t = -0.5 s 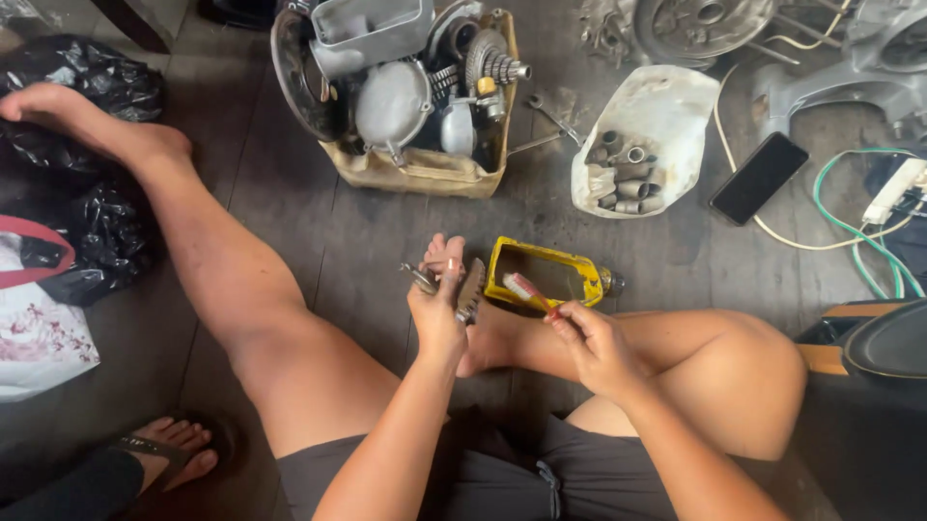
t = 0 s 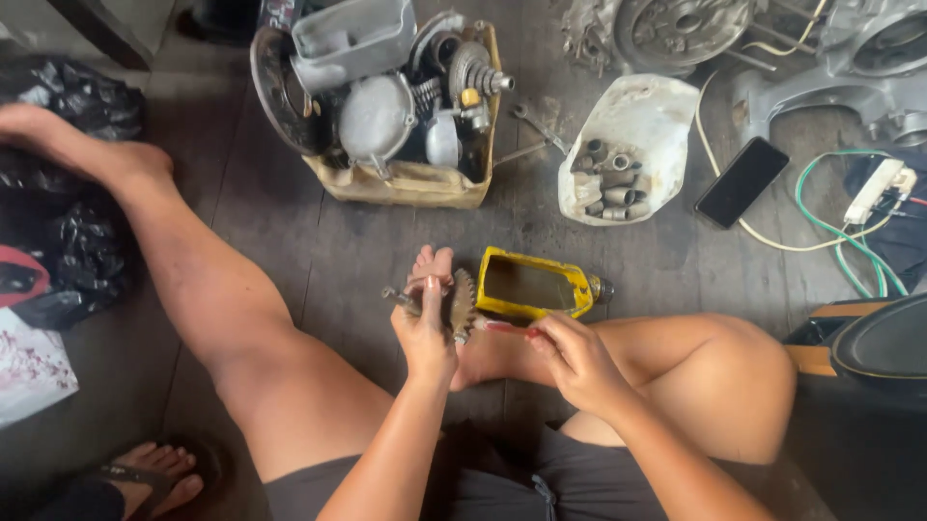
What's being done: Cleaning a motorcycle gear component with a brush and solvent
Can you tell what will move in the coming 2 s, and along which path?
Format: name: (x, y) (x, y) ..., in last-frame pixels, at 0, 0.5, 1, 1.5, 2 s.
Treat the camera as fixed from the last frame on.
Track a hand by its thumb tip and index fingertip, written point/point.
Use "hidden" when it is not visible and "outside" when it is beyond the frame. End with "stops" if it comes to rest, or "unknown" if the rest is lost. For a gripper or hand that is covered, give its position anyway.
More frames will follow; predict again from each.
toothed metal gear with shaft: (455, 305) (459, 307) (456, 307) (503, 292) (519, 306)
red toothbrush: (521, 331) (507, 345) (516, 325) (568, 299) (544, 319)
left hand: (434, 275)/(446, 282) (432, 269)/(445, 269) (424, 273)/(439, 270) (468, 244)/(451, 234) (499, 257)/(484, 231)
right hand: (532, 340)/(526, 340) (527, 338)/(536, 343) (536, 328)/(536, 348) (589, 309)/(576, 328) (560, 319)/(563, 330)

